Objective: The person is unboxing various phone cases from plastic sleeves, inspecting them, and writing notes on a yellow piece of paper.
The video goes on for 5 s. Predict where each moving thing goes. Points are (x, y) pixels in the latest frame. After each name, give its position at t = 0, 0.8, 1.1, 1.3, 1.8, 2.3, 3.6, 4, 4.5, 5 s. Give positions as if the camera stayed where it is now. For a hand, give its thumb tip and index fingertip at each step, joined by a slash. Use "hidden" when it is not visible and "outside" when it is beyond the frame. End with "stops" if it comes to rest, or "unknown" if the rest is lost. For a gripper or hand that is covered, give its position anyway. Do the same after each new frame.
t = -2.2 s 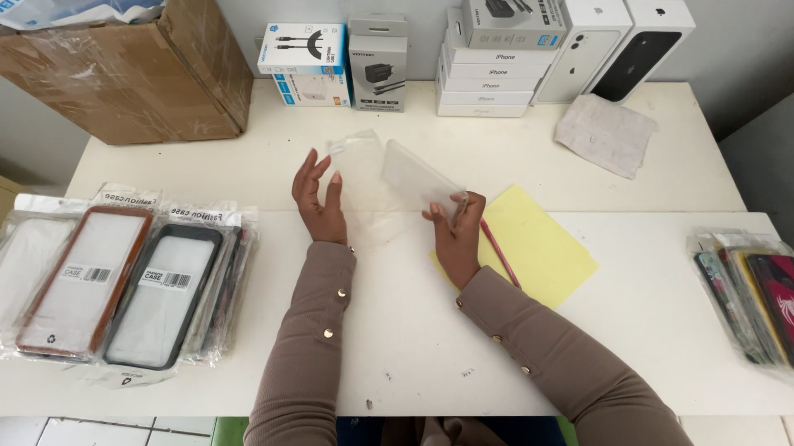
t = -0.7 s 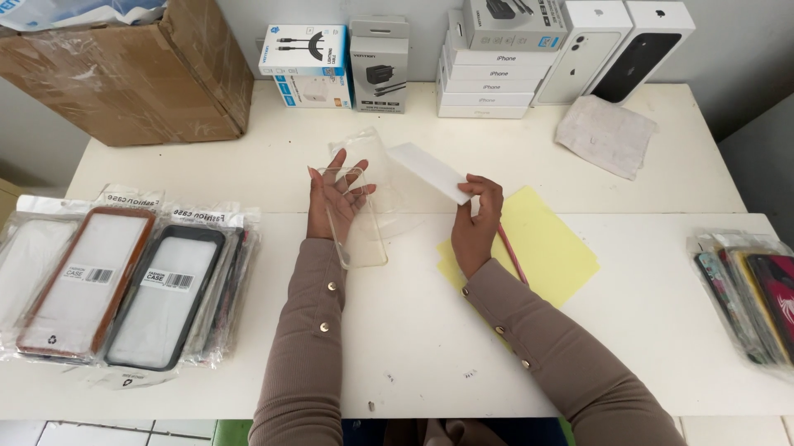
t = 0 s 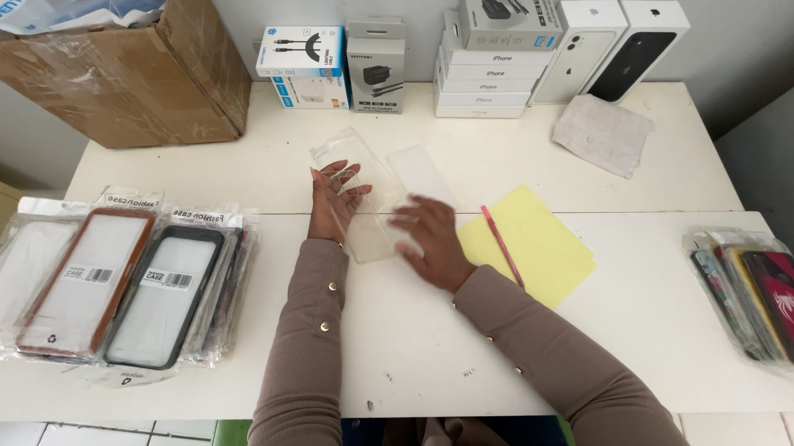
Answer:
clear plastic sleeve: (361, 176) (361, 176) (361, 176) (361, 176) (361, 176) (361, 176) (363, 176) (364, 170) (422, 171) (413, 228)
pink pen: (502, 247) (502, 247) (502, 247) (502, 247) (502, 247) (499, 241) (477, 266) (476, 264) (480, 265) (492, 263)
left hand: (308, 171)/(341, 161) (366, 191)/(357, 163) (370, 197)/(372, 170) (371, 196)/(365, 175) (376, 198)/(374, 191) (476, 309)/(479, 291) (345, 174)/(333, 165) (342, 170)/(346, 160) (379, 169)/(376, 147) (397, 190)/(436, 182)
right hand: (398, 244)/(388, 221) (402, 231)/(414, 222) (396, 237)/(409, 227) (396, 237)/(412, 230) (405, 226)/(417, 224) (514, 265)/(514, 253) (462, 262)/(461, 251) (459, 261)/(459, 251) (460, 262)/(459, 250) (472, 255)/(464, 241)

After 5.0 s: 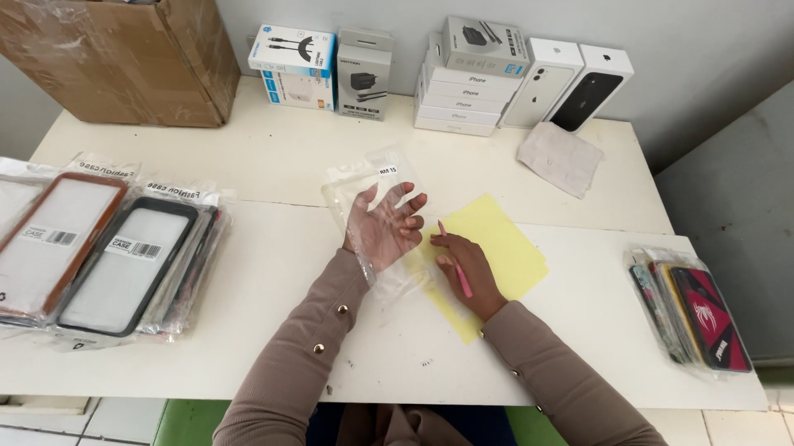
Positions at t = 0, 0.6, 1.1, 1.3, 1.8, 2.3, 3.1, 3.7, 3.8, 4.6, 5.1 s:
clear plastic sleeve: (385, 225) (389, 233) (374, 244) stops
pink pen: (455, 260) (463, 271) (459, 258) (465, 255) (482, 240) (465, 249) stops
left hand: (373, 188)/(410, 184) (348, 178)/(369, 168) (400, 234)/(394, 195) (435, 280)/(423, 246) (434, 279)/(419, 244) (431, 280)/(416, 238) (432, 282)/(416, 235) (397, 229)/(375, 202) (398, 230)/(375, 202) (412, 265)/(417, 237) (413, 263)/(418, 237)
right hand: (437, 256)/(432, 243) (427, 269)/(437, 263) (445, 253)/(444, 243) (449, 241)/(447, 239) (439, 237)/(458, 238) (425, 245)/(440, 254) stops

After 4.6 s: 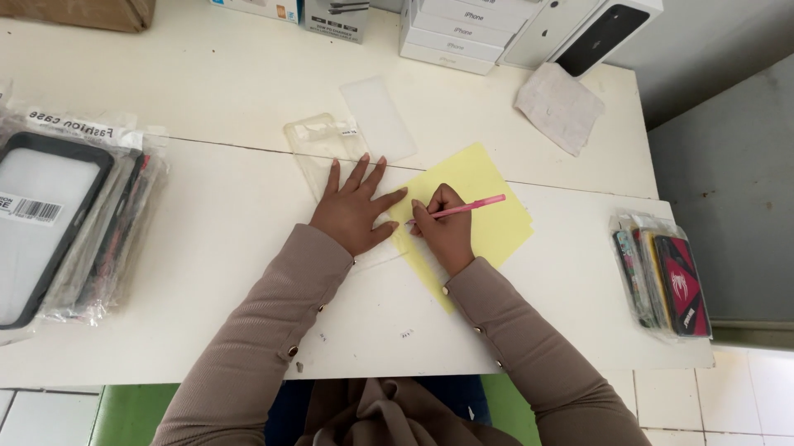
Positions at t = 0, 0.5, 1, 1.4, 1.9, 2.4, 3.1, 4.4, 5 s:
pink pen: (458, 209) (456, 210) (456, 211) (458, 211) (458, 210) (458, 210) (463, 210) (427, 160) (427, 160)
right hand: (414, 201)/(428, 212) (415, 204)/(428, 214) (419, 202)/(430, 214) (420, 202)/(430, 214) (423, 202)/(432, 213) (424, 201)/(433, 212) (425, 200)/(436, 211) (428, 210)/(418, 216) (427, 212)/(419, 220)

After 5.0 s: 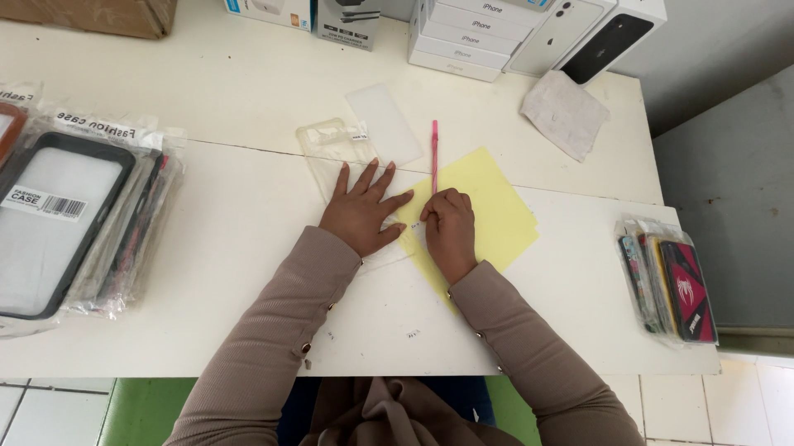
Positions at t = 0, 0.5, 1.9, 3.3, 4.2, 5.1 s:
clear phone case: (333, 164) (333, 164) (333, 164) (390, 264) (435, 371) (445, 385)
clear plastic sleeve: (360, 197) (360, 197) (306, 239) (305, 253) stops
small white label sticker: (418, 225) (418, 225) hidden (539, 248) (440, 395) (438, 381)
left hand: (403, 228)/(409, 196) (404, 227)/(409, 195) (371, 250)/(349, 206) (408, 306)/(359, 245) (440, 417)/(433, 329) (447, 424)/(446, 341)
right hand: (433, 214)/(425, 221) (432, 215)/(423, 221) (399, 230)/(381, 205) (482, 291)/(539, 257) (450, 390)/(463, 396) (455, 381)/(496, 364)

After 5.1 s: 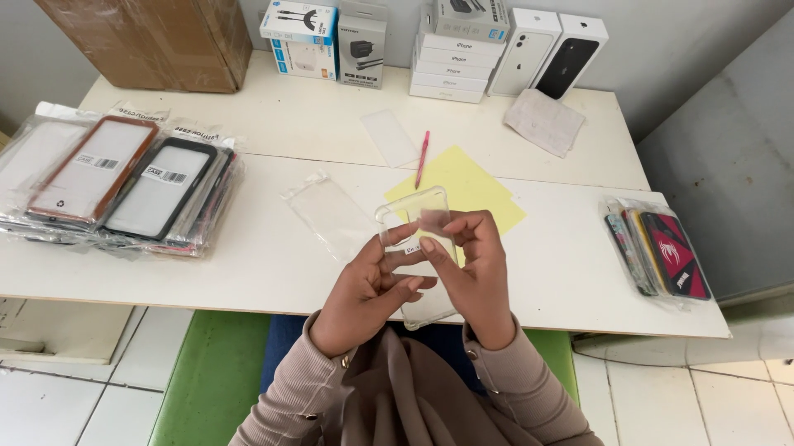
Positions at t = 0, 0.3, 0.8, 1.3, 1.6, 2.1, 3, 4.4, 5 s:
clear phone case: (419, 256) (420, 259) (391, 252) (374, 236) (302, 233) (305, 225) (328, 216) (407, 262) (407, 268)
white foam insert: (390, 139) (390, 139) (390, 139) (390, 139) (390, 139) (390, 139) (357, 169) (406, 261) (407, 267)
small white label sticker: (412, 249) (411, 249) (385, 241) hidden hidden hidden hidden hidden (408, 254)
left hand: (421, 283)/(419, 226) (415, 273)/(414, 226) (376, 245)/(370, 210) (399, 249)/(364, 204) (293, 219)/(296, 203) (307, 226)/(303, 211) (301, 201)/(319, 187) (397, 245)/(380, 205) (405, 257)/(393, 246)
right hand: (422, 243)/(451, 232) (428, 243)/(448, 233) (419, 255)/(425, 230) (378, 266)/(377, 247) (377, 257)/(373, 244) (385, 213)/(384, 198) (399, 190)/(403, 186) (418, 262)/(420, 229) (440, 239)/(424, 231)

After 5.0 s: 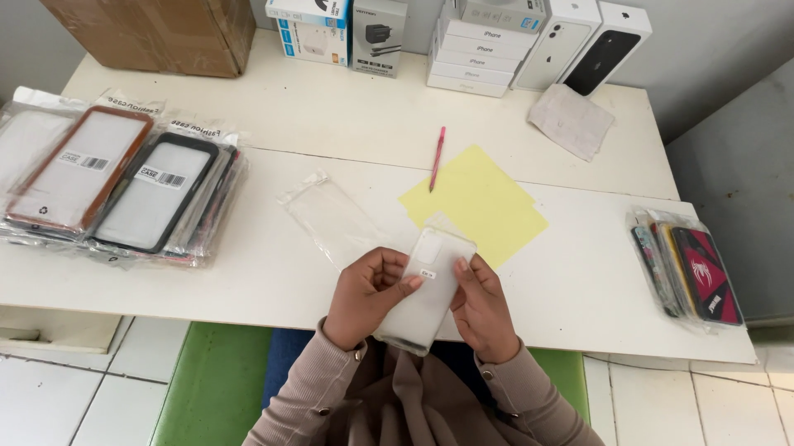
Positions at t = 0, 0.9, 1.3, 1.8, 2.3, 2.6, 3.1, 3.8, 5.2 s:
clear phone case: (426, 289) (452, 252) (469, 248) (422, 329) (426, 318) (423, 309) (404, 274) (425, 221) (379, 253)
white foam insert: (426, 289) (452, 252) (469, 248) (421, 329) (426, 318) (423, 309) (404, 274) (424, 221) (380, 253)
clear plastic sleeve: (333, 224) (356, 238) (369, 219) (362, 220) (370, 214) (380, 215) (371, 203) (419, 215) (379, 252)
small white label sticker: (427, 274) (450, 236) (468, 232) (406, 319) (413, 305) (409, 292) (393, 260) (416, 203) hidden
left hand: (425, 280)/(412, 265) (345, 266)/(335, 226) (364, 253)/(361, 225) (367, 248)/(355, 222) (382, 255)/(360, 217) (393, 259)/(369, 219) (383, 252)/(363, 218) (426, 277)/(410, 235) (389, 334)/(380, 300)
right hand: (461, 258)/(443, 247) (447, 278)/(457, 265) (465, 274)/(474, 261) (438, 346)/(427, 323) (443, 338)/(433, 300) (434, 327)/(429, 296) (429, 327)/(437, 308) (432, 289)/(450, 286) (403, 329)/(407, 300)

